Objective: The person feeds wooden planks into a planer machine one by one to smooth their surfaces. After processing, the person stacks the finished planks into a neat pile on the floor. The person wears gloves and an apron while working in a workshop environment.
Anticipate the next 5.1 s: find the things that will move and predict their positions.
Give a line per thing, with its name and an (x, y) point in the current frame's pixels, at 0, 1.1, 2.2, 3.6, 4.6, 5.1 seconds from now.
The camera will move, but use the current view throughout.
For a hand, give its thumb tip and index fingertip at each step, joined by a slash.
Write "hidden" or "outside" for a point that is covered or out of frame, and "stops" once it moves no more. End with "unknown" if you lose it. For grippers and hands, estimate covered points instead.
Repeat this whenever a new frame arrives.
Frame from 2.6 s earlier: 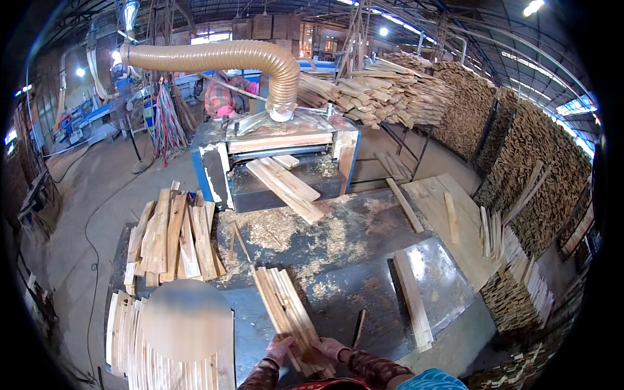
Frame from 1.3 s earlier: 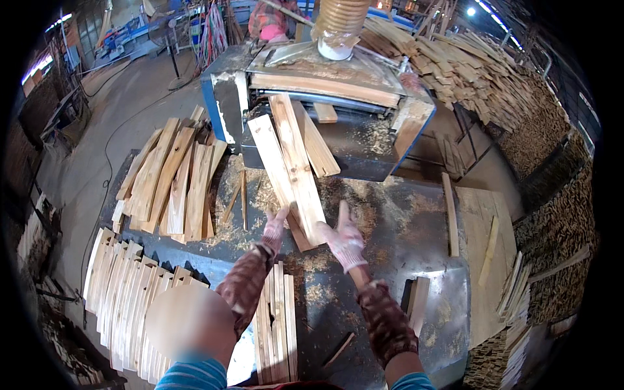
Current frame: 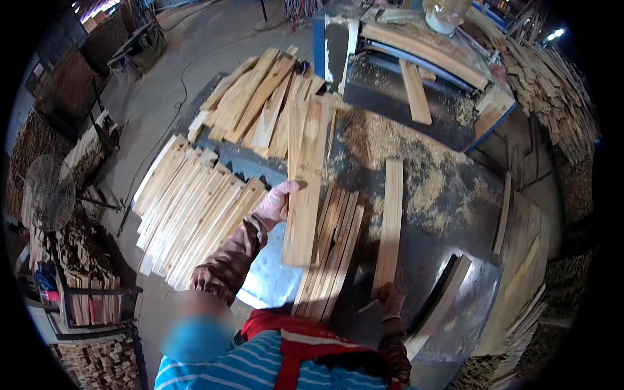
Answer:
pale wooden plank: (307, 180) (279, 222) (266, 74) (260, 87) stops
pale wooden plank: (390, 226) (360, 234) hidden hidden hidden hidden
knotted wooden plank: (415, 93) (415, 93) (415, 93) (345, 250) hidden hidden
pale wooden plank: (427, 74) (427, 74) (427, 74) (427, 74) (385, 125) (317, 190)
pale wooden plank: hidden hidden (435, 75) (435, 75) (435, 75) (406, 85)
left hand: (297, 186)/(313, 185) (283, 219)/(295, 223) (294, 102)/(300, 102) (300, 254)/(297, 243) (352, 200)/(345, 187) (291, 249)/(289, 236)
right hand: (388, 285)/(385, 283) (376, 290)/(372, 288) (411, 194)/(400, 195) (334, 300)/(342, 290) (344, 217)/(363, 192) (398, 140)/(418, 123)

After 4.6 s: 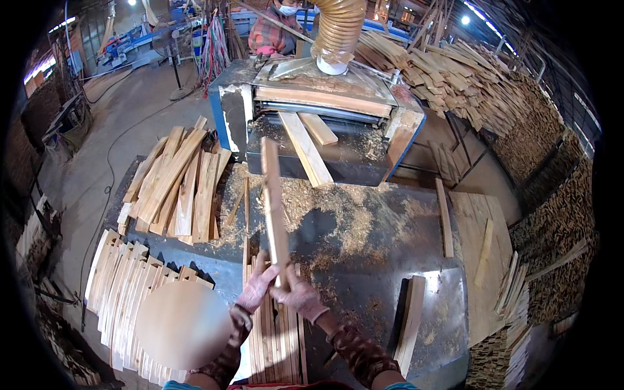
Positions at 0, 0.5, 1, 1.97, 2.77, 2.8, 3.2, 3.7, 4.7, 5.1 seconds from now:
bundle of wooden planks: (275, 331) (275, 331) (275, 331) (275, 331) (272, 327) (269, 325) (269, 324) (268, 317) (300, 342) (314, 363)
pale wooden plank: (275, 210) (233, 281) (238, 304) hidden hidden hidden hidden hidden hidden hidden
pale wooden plank: (306, 148) (299, 151) (270, 250) (188, 190) (188, 190) (188, 190) (188, 190) (188, 190) hidden hidden
pale wooden plank: (318, 128) (318, 128) (318, 128) (295, 172) (293, 278) (285, 276) (201, 187) (182, 190) stops
left hand: (279, 271)/(270, 258) (240, 325)/(235, 313) (255, 311)/(234, 292) (217, 267)/(213, 257) (256, 321)/(245, 317) (255, 322)/(244, 317) (255, 324)/(241, 318) (248, 307)/(243, 302) (261, 325)/(254, 299) (277, 358)/(278, 342)
right hand: (276, 288)/(289, 260) (310, 200)/(326, 177) (287, 316)/(302, 290) (296, 231)/(309, 209) (323, 320)/(311, 313) (317, 318)/(307, 310) (210, 249)/(216, 227) (312, 328)/(323, 320) (300, 338)/(325, 316) (306, 364)/(323, 339)

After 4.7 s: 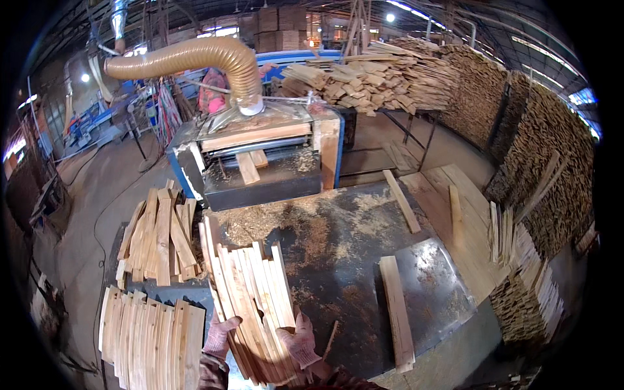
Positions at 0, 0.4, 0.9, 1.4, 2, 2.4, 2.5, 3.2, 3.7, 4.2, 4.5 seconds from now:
bundle of wooden planks: (253, 310) (271, 327) (303, 342) (471, 372) hidden hidden hidden hidden hidden hidden hidden
left hand: (239, 322)/(231, 304) (261, 350)/(263, 339) (284, 349)/(291, 340) (401, 378)/(405, 369) unknown
right hand: (278, 330)/(298, 307) (294, 356)/(306, 331) outside/(315, 374) outside unknown

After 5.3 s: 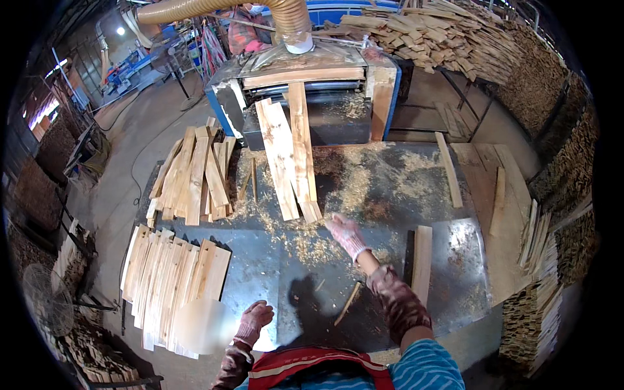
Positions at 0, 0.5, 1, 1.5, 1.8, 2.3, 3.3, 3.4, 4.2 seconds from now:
knotted wooden plank: (302, 151) (296, 147) (343, 222) (421, 258) (415, 262) stops
pale wooden plank: (276, 161) (276, 161) (276, 161) (276, 161) (270, 167) (278, 209) (249, 190) (238, 177) (201, 182)
pale wooden plank: (291, 166) (291, 166) (291, 166) (291, 166) (291, 166) (266, 205) (265, 249) (268, 256) (276, 276)
knotted wooden plank: hidden (274, 122) (274, 122) (274, 122) (274, 122) (274, 122) (274, 122) (274, 122) (278, 142)
left hand: (261, 306)/(265, 303) (272, 250)/(277, 249) (342, 300)/(341, 284) (296, 212)/(274, 207) (293, 197)/(285, 200) (290, 255)/(294, 254) (276, 272)/(275, 268) (273, 262)/(273, 259) (288, 311)/(284, 308)
right hand: (325, 224)/(327, 219) (317, 210)/(315, 208) (334, 280)/(354, 265) (408, 297)/(426, 285) (320, 233)/(335, 213) (299, 272)/(303, 260) (278, 238)/(275, 237) (261, 217)/(257, 214) (298, 196)/(303, 176)

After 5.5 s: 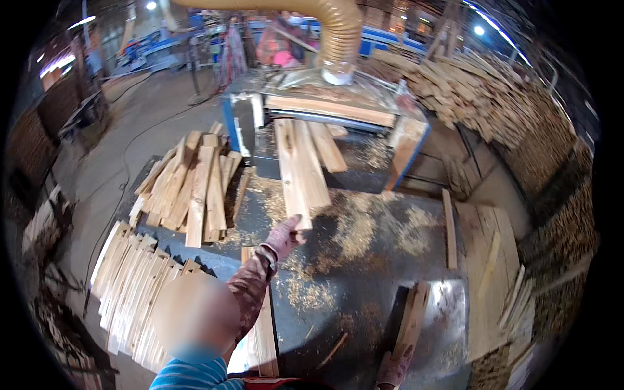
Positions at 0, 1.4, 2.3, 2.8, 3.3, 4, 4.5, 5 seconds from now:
knotted wooden plank: (411, 327) (403, 337) stops
yellowish wooden plank: (293, 174) (289, 281) (226, 252) (260, 285) (263, 312) (263, 312) (263, 312) hidden
pale wooden plank: (329, 148) (329, 148) (329, 148) (314, 217) (335, 249) (355, 301) (372, 324) (411, 334)
pale wooden plank: (312, 166) (312, 166) (312, 166) (312, 166) (312, 166) (289, 198) (215, 202) (251, 304)
left hand: (298, 217)/(302, 222) (280, 351)/(278, 332) (250, 323)/(235, 303) (265, 335)/(251, 319) (285, 267)/(264, 245) (285, 225)/(281, 221) (201, 210)/(207, 203) (262, 297)/(268, 294)
right hand: (388, 354)/(408, 345) (293, 322)/(285, 307) (320, 213)/(339, 193) (314, 280)/(343, 257) (329, 307)/(350, 291) (337, 356)/(362, 346) (350, 376)/(370, 369) (385, 384)/(397, 376)

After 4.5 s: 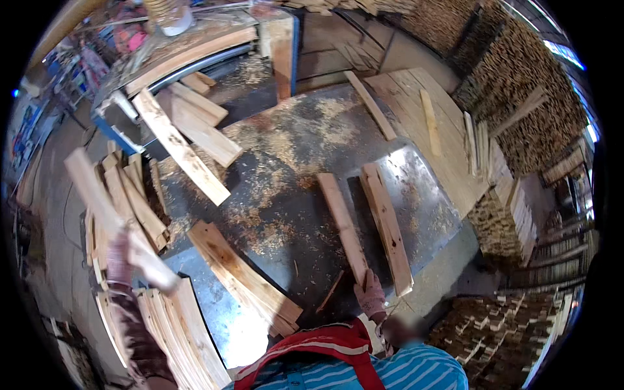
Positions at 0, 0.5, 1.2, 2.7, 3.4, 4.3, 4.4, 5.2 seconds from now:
pale wooden plank: (343, 229) (387, 219) (392, 219) stops
pale wooden plank: (119, 219) (196, 295) (189, 243) (244, 271) hidden hidden hidden hidden
dark-knotted wooden plank: (180, 146) (180, 146) (180, 146) (154, 174) (254, 235) (252, 295) (255, 297) hidden
pale wooden plank: (198, 103) (198, 103) (198, 103) (183, 145) (272, 232) (275, 277) (277, 278) hidden
pale wooden plank: (203, 132) (203, 132) (203, 132) (203, 132) (228, 253) (214, 306) (216, 307) (237, 289)
left hand: (126, 233)/(129, 223) (220, 271)/(227, 264) (226, 262)/(234, 254) (207, 188)/(207, 186) (256, 276)/(233, 258) (215, 294)/(215, 287) (215, 295)/(215, 288) (229, 284)/(227, 273)
right hand: (358, 288)/(370, 271) (395, 277)/(400, 263) (249, 290)/(249, 256) (225, 204)/(233, 164) (298, 274)/(304, 257) (304, 281)/(299, 273) (306, 282)/(301, 274) (296, 310)/(288, 293)

